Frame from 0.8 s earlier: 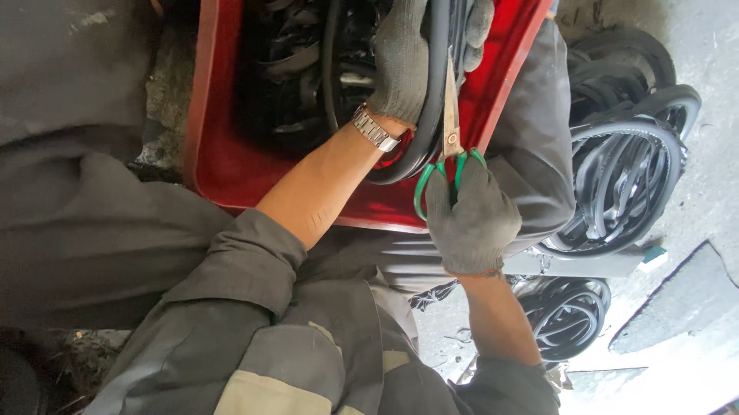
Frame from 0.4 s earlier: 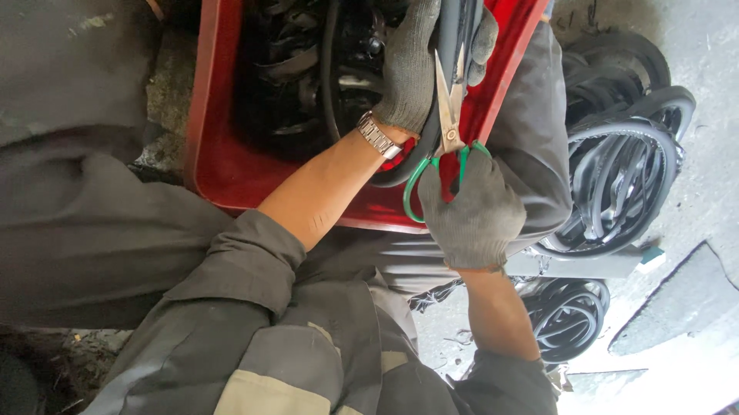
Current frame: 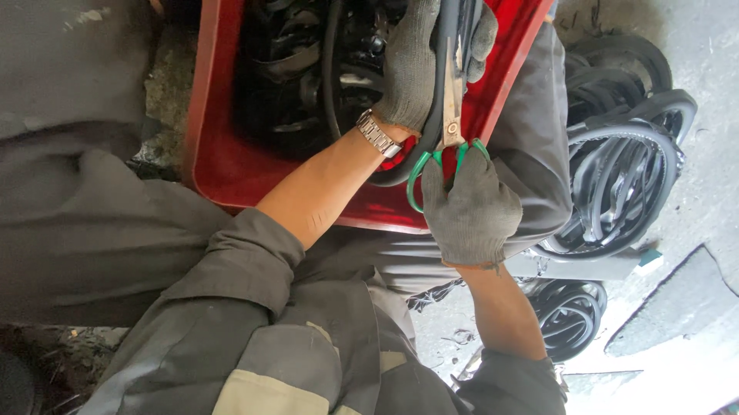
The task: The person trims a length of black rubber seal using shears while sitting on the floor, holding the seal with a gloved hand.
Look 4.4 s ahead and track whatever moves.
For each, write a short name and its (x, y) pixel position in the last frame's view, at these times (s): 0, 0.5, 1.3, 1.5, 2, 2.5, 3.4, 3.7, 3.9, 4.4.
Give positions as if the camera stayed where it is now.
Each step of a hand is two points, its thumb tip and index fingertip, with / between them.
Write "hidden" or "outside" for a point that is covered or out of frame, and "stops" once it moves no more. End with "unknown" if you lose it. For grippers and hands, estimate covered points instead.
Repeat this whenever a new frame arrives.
green-handled shears: (451, 134) (459, 130) (465, 130) (502, 139) (464, 185) (450, 180) (438, 175) (444, 173) (444, 172) (449, 162)
black rubber seal loop: (445, 58) (453, 54) (452, 55) (455, 59) (469, 57) (470, 48) (460, 50) stops
left hand: outside/(470, 17) outside/(474, 13) outside/(480, 12) outside/(488, 19) outside (447, 1)/(471, 16) outside/(474, 10) outside/(465, 14) outside/(476, 16) (432, 0)/(459, 17)
right hand: (429, 158)/(459, 165) (439, 153)/(474, 132) (457, 151)/(464, 156) (523, 165)/(467, 175) (456, 219)/(445, 201) (433, 204)/(450, 192) (429, 200)/(438, 188) (429, 200)/(444, 187) (428, 198)/(442, 187) (428, 182)/(459, 172)

